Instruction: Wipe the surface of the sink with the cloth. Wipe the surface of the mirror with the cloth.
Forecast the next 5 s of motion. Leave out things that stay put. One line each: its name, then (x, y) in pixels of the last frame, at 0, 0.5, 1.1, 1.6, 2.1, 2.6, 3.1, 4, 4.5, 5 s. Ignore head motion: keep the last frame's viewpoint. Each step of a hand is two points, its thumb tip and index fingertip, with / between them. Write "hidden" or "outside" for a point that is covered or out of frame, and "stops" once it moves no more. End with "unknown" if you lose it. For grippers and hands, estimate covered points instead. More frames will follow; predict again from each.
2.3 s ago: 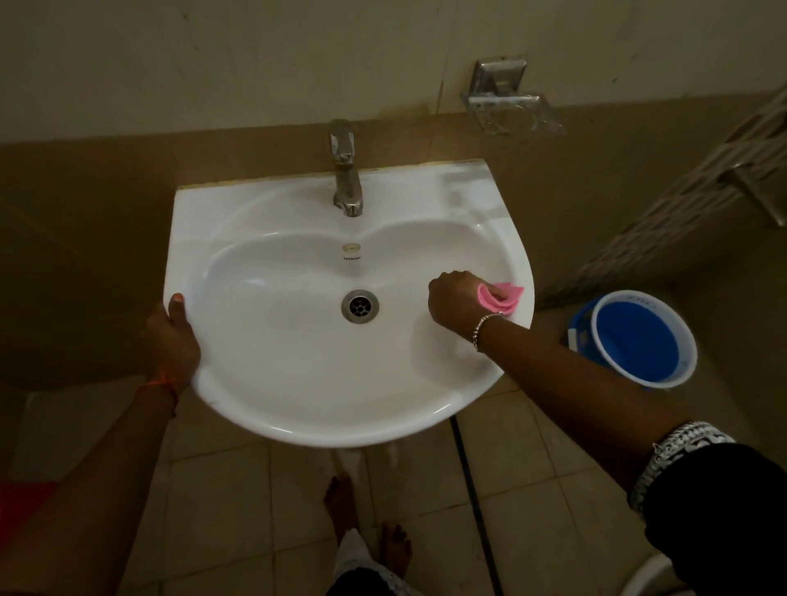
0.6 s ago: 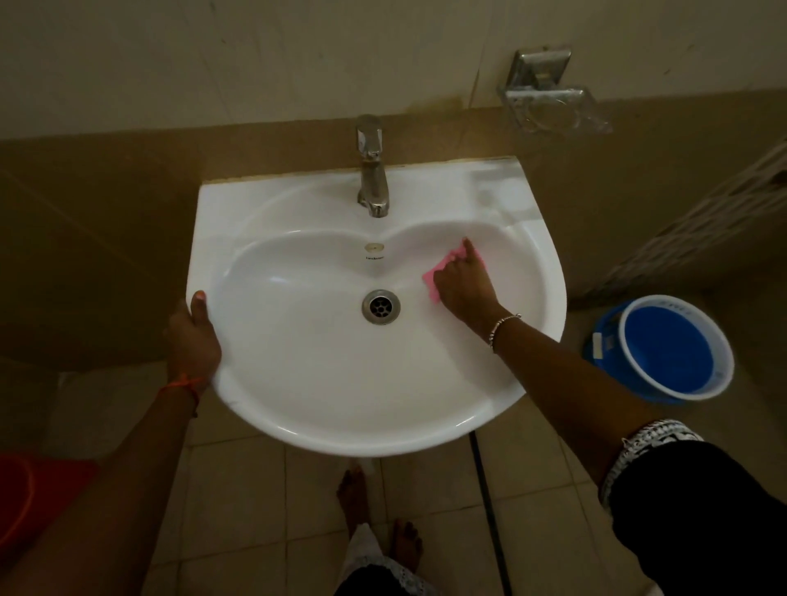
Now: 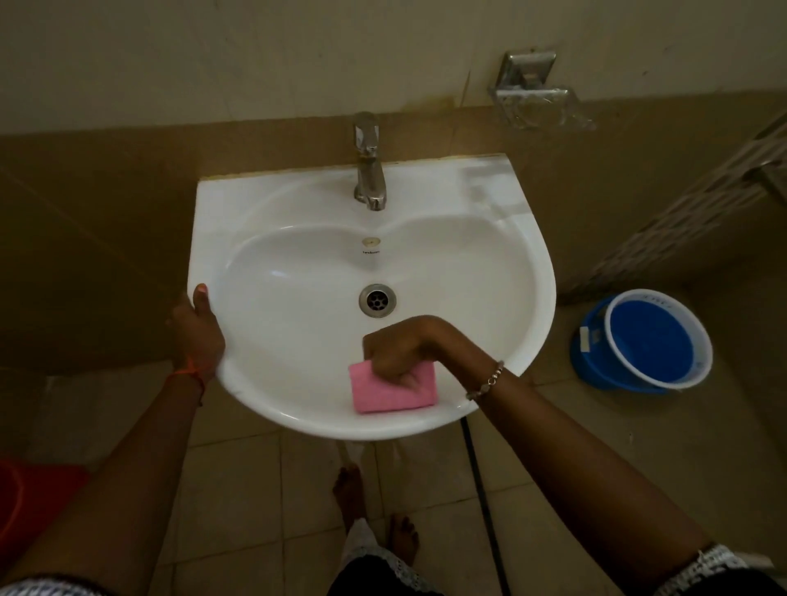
pink cleaning cloth: (393, 386) (410, 281) (374, 392) (401, 310) outside hidden hidden hidden hidden hidden
left hand: (197, 283)/(197, 288) (197, 284)/(196, 287) (199, 287)/(190, 288) (279, 255)/(285, 261) outside unknown
right hand: (401, 366)/(397, 378) (404, 285)/(401, 277) (387, 379)/(376, 392) (437, 326)/(390, 295) outside unknown

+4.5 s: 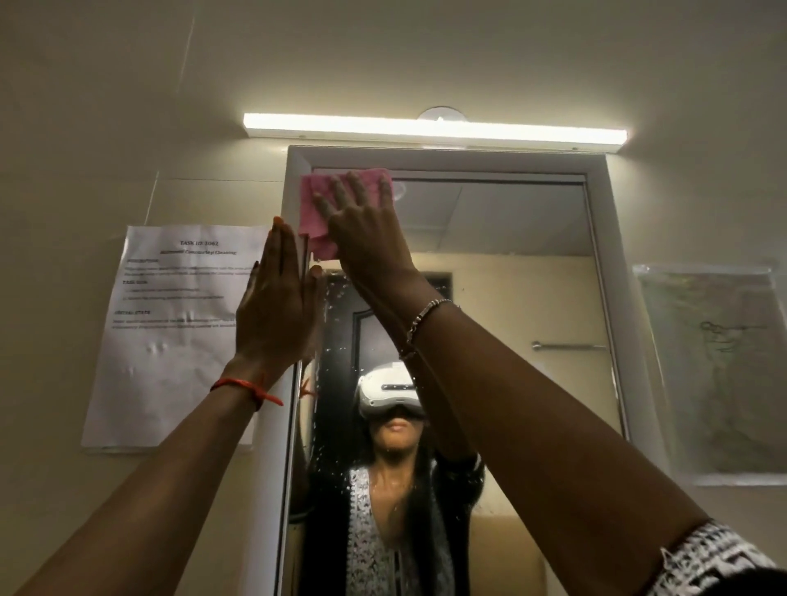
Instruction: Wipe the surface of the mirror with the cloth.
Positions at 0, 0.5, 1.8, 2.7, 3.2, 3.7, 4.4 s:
pink cleaning cloth: (344, 206) (422, 210) (511, 229) (338, 231) (359, 266) (467, 265) (557, 280)
left hand: (321, 269)/(287, 223) (317, 271)/(287, 225) (298, 267)/(279, 221) (305, 270)/(291, 233) (290, 276)/(270, 231) (296, 275)/(276, 233) (295, 276)/(269, 238)
right hand: (326, 228)/(320, 178) (408, 230)/(400, 187) (495, 218)/(515, 212) (302, 252)/(310, 223) (352, 304)/(336, 265) (449, 291)/(446, 261) (515, 301)/(551, 259)

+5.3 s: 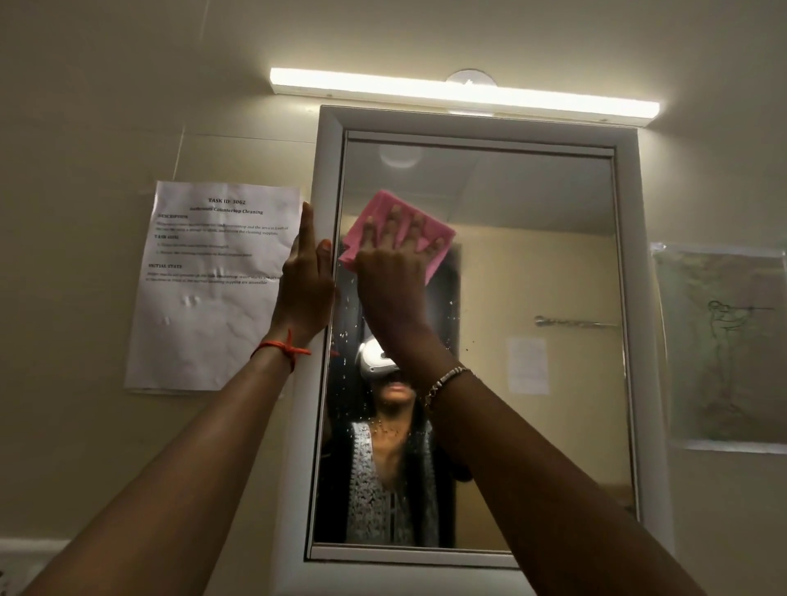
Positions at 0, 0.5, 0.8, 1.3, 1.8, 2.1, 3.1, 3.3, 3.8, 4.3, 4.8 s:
pink cleaning cloth: (397, 236) (374, 262) (381, 274) (475, 277) (587, 292) (605, 312) (375, 305) (367, 328) (407, 346) (532, 353) (618, 378)
left hand: (324, 238)/(305, 202) (340, 262)/(332, 240) (314, 245)/(300, 213) (322, 240)/(304, 202) (320, 239)/(303, 205) (320, 238)/(299, 204) (314, 245)/(303, 211) (313, 245)/(304, 211) (315, 245)/(302, 211) (316, 243)/(302, 207) (313, 248)/(302, 214)
right hand: (371, 270)/(383, 230) (353, 287)/(339, 248) (372, 306)/(345, 266) (474, 324)/(454, 280) (567, 310)/(561, 276) (578, 325)/(582, 292) (336, 338)/(351, 301) (337, 363)/(343, 324) (400, 389)/(387, 358) (518, 385)/(509, 356) (591, 385)/(603, 362)

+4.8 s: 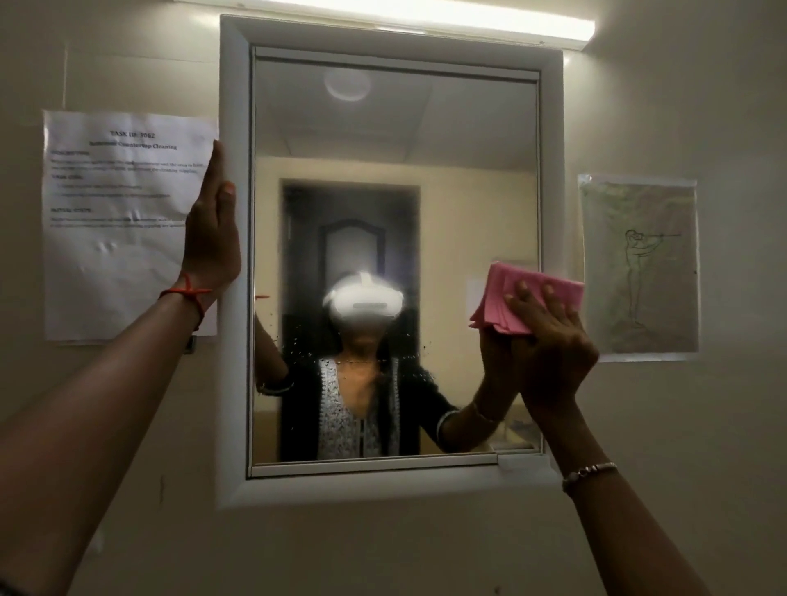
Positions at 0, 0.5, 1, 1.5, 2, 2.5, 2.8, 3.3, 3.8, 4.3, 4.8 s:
pink cleaning cloth: (529, 301) (462, 313) (337, 290) (296, 294) (300, 341) (407, 338) (487, 335) (514, 349) (439, 368) (291, 365) (287, 444)
left hand: (227, 183)/(212, 145) (227, 183)/(211, 148) (228, 183)/(214, 147) (229, 186)/(216, 150) (228, 186)/(214, 151) (225, 185)/(213, 149) (224, 185)/(210, 152) (226, 187)/(208, 152) (246, 233)/(214, 193) (250, 250)/(220, 209) (244, 249)/(215, 210)
right hand: (505, 308)/(517, 287) (432, 309)/(456, 294) (300, 323)/(320, 292) (266, 329)/(266, 293) (284, 378)/(277, 354) (393, 367)/(385, 346) (469, 363)/(464, 335) (485, 351)/(497, 336) (399, 378)/(415, 363) (256, 388)/(261, 363) (266, 477)/(259, 444)

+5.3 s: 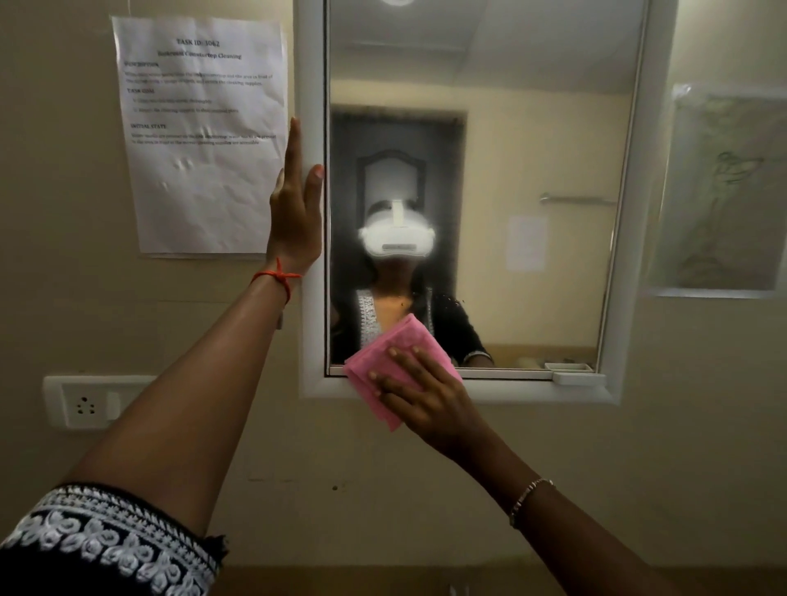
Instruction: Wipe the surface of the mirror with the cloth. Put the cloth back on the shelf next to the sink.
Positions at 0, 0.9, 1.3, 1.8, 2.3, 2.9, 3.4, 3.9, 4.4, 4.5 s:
pink cleaning cloth: (400, 369) (407, 309) (414, 317) (481, 324) (589, 347) (514, 372) (348, 380) (382, 534) (470, 578) (500, 578)
left hand: (318, 163)/(289, 123) (312, 165)/(286, 127) (312, 167)/(286, 129) (312, 166)/(286, 126) (310, 167)/(285, 128) (306, 172)/(282, 139) (307, 180)/(285, 146) (311, 441)/(321, 458) (479, 540)/(481, 564) (511, 560)/(502, 564)
right hand: (392, 399)/(380, 384) (395, 329)/(380, 305) (421, 345)/(374, 309) (481, 349)/(443, 316) (581, 370)/(565, 337) (484, 377)/(497, 353) (316, 373)/(332, 380) (412, 537)/(396, 526) (481, 561)/(474, 563) (517, 571)/(507, 563)

